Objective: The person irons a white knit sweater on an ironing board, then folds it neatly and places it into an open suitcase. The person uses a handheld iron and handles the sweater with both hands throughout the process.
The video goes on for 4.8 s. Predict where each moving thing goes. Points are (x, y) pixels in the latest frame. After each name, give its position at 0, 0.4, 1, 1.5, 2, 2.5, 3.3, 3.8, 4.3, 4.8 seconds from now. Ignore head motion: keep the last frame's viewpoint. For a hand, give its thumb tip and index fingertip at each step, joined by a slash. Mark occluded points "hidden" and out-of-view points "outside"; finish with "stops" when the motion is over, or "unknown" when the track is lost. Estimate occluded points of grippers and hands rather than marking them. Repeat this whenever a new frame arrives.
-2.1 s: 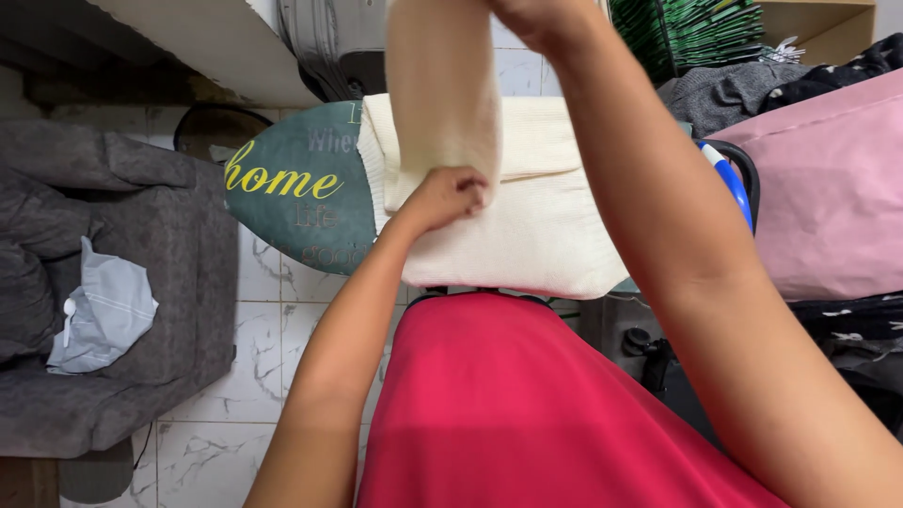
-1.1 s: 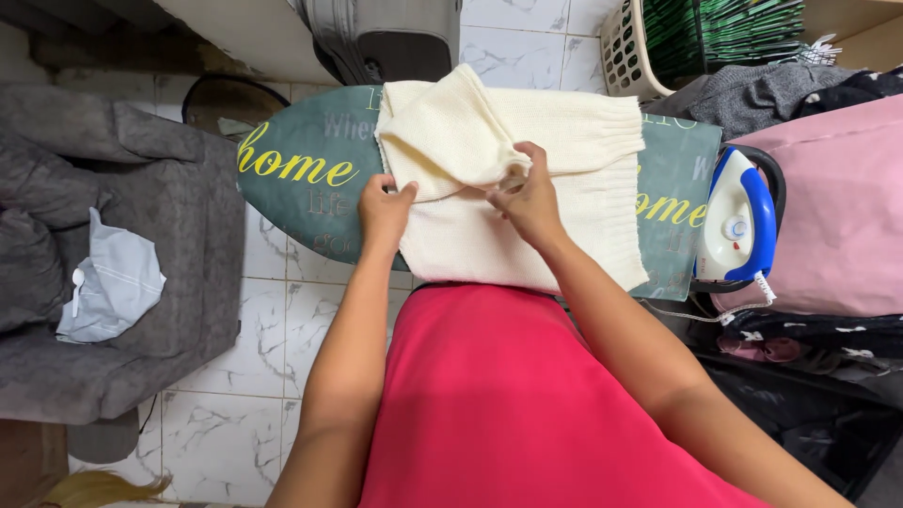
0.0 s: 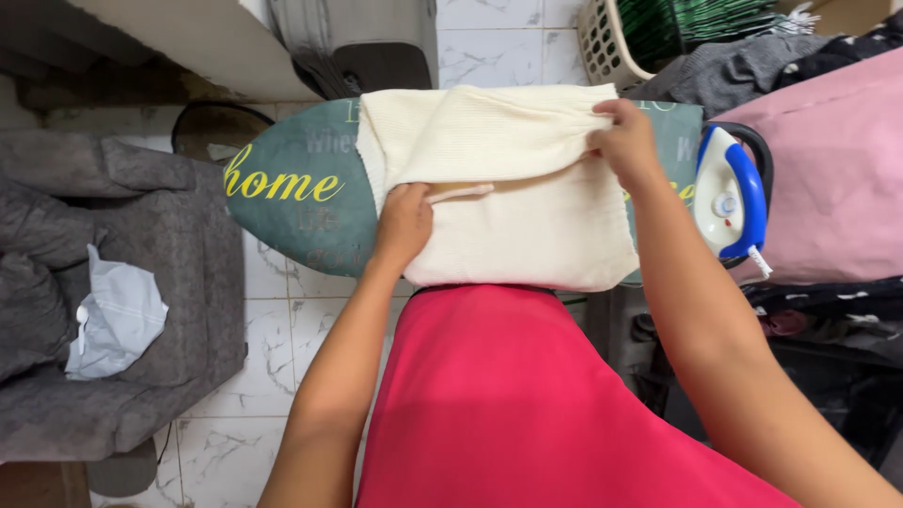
white knit sweater: (501, 186) (496, 189) (495, 190) (498, 189) (496, 207) (483, 160) (471, 150) (462, 156) (469, 158) (481, 144)
left hand: (425, 203)/(429, 190) (399, 202)/(403, 199) (426, 162)/(397, 122) (429, 286)/(401, 273) (408, 288)/(412, 273) (387, 184)/(359, 159) (351, 189)/(349, 159) (397, 213)/(413, 166) (402, 211)/(419, 173) (406, 159)/(401, 159)
right hand: (587, 135)/(594, 109) (592, 131)/(593, 97) (567, 142)/(591, 103) (607, 260)/(607, 247) (631, 214)/(617, 204) (600, 132)/(609, 111) (467, 248)/(474, 236) (479, 192)/(457, 201) (487, 266)/(466, 238) (619, 162)/(590, 146)

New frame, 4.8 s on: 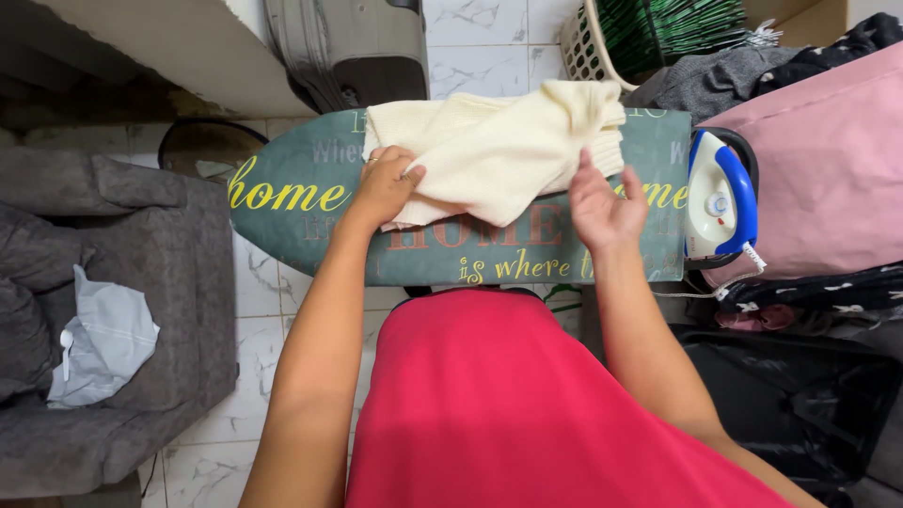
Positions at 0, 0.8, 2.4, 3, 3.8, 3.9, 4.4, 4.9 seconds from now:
white knit sweater: (494, 155) (503, 149) (471, 156) (487, 147) (491, 157) (490, 153) (529, 173) (520, 175)
left hand: (422, 171)/(416, 171) (421, 154)/(417, 135) (449, 178)/(439, 150) (413, 183)/(422, 185) (504, 176)/(481, 130) (515, 178)/(491, 129) (532, 203)/(518, 155) (530, 209)/(517, 160)
right hand: (626, 168)/(597, 155) (618, 66)/(632, 38) unknown

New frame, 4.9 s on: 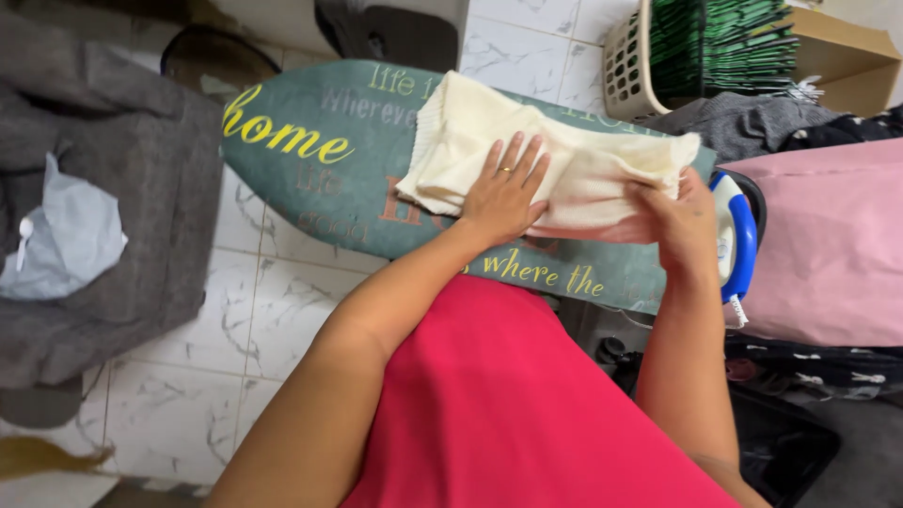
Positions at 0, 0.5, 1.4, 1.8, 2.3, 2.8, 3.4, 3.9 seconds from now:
white knit sweater: (543, 169) (541, 170) (532, 178) (539, 175) (541, 191) (541, 176) stops
left hand: (544, 207)/(543, 153) (462, 141)/(444, 112) (457, 187)/(466, 177) (443, 203)/(450, 192) (429, 235)/(437, 226) (434, 178)/(424, 160) (458, 205)/(441, 165) (456, 176)/(444, 145)
right hand: (637, 186)/(645, 162) (634, 196)/(679, 173) (581, 213)/(588, 176) (613, 236)/(624, 219) (628, 298)/(623, 278) (631, 202)/(651, 185) (622, 240)/(642, 207) (647, 250)/(646, 234)

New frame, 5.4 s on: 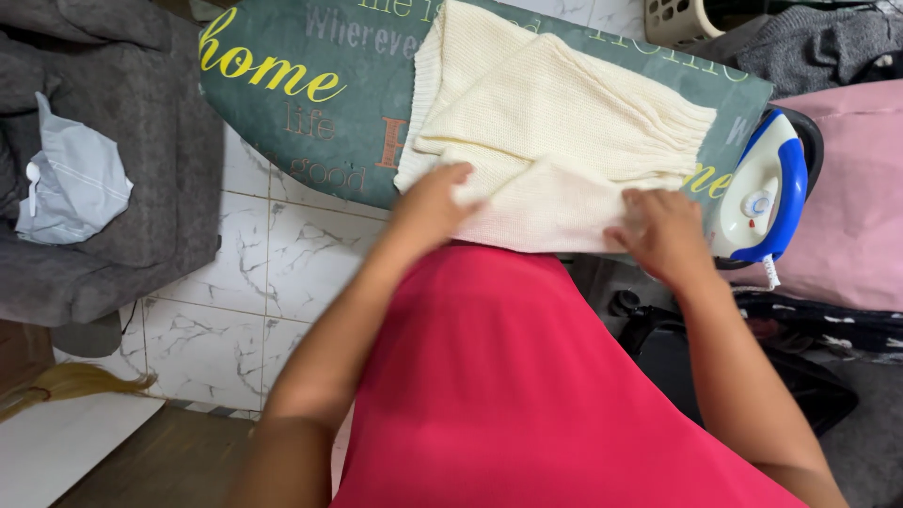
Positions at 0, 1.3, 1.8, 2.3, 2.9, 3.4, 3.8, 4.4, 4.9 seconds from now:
white knit sweater: (543, 134) (553, 130) (558, 131) (553, 120) (577, 120) (568, 123) stops
left hand: (473, 195)/(465, 173) (453, 200)/(439, 139) (448, 141)/(451, 118) (456, 83)/(447, 59) (446, 168)/(443, 155) (430, 161)/(428, 157) (429, 159)/(423, 155) (512, 200)/(531, 187) (483, 130)/(450, 117)
right hand: (614, 229)/(629, 198) (620, 191)/(630, 124) (728, 107)/(745, 101) unknown

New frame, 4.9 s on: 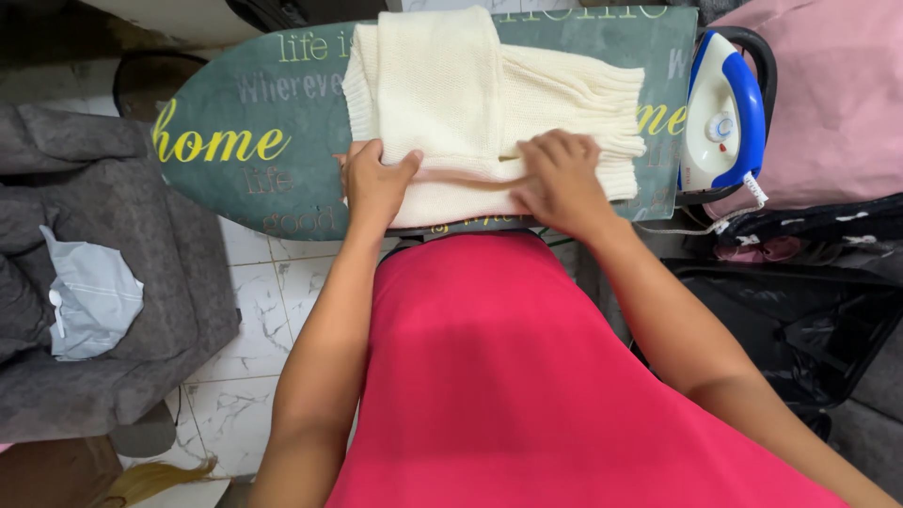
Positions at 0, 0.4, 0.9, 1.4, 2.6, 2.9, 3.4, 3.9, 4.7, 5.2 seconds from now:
left hand: (416, 153)/(384, 150) (395, 130)/(369, 113) (386, 230)/(370, 196) (379, 215)/(367, 213) (493, 201)/(504, 154) (488, 176)/(487, 159) (448, 134)/(452, 113) (418, 101)/(441, 91) (440, 136)/(454, 117) (417, 115)/(402, 78)
right hand: (526, 184)/(526, 147) (519, 151)/(532, 110) (588, 205)/(604, 168) (618, 153)/(629, 144) (471, 38)/(456, 26) (618, 73)/(615, 68) (615, 193)/(628, 168) (577, 234)/(563, 193) (543, 218)/(534, 193) (532, 248)/(516, 234)

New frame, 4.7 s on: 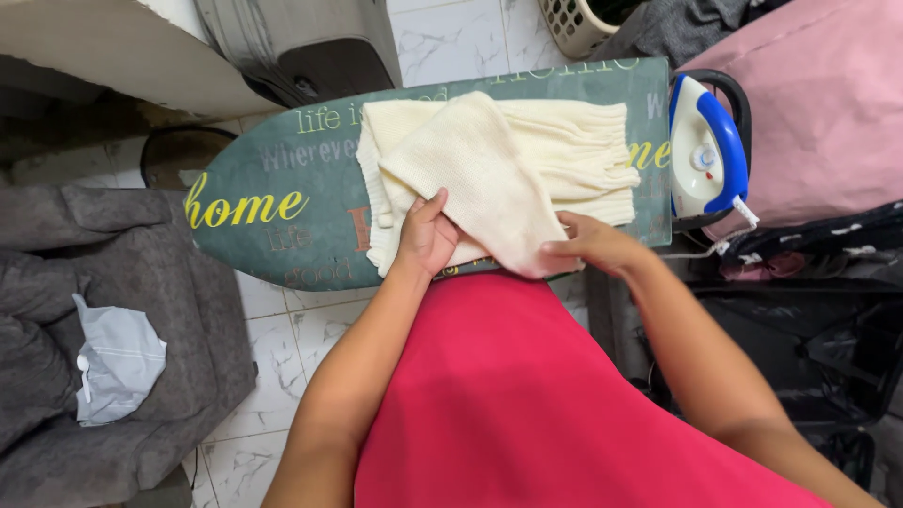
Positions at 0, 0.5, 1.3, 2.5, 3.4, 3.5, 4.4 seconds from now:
left hand: (443, 188)/(454, 170) (422, 173)/(407, 143) (477, 182)/(489, 161) (510, 229)/(525, 185) (425, 220)/(433, 216) (423, 232)/(430, 229) (456, 112)/(454, 85)
right hand: (545, 255)/(535, 231) (538, 284)/(522, 272) (554, 281)/(532, 262) (601, 157)/(624, 154) (587, 205)/(584, 193) (597, 241)/(589, 234) (621, 219)/(624, 205)

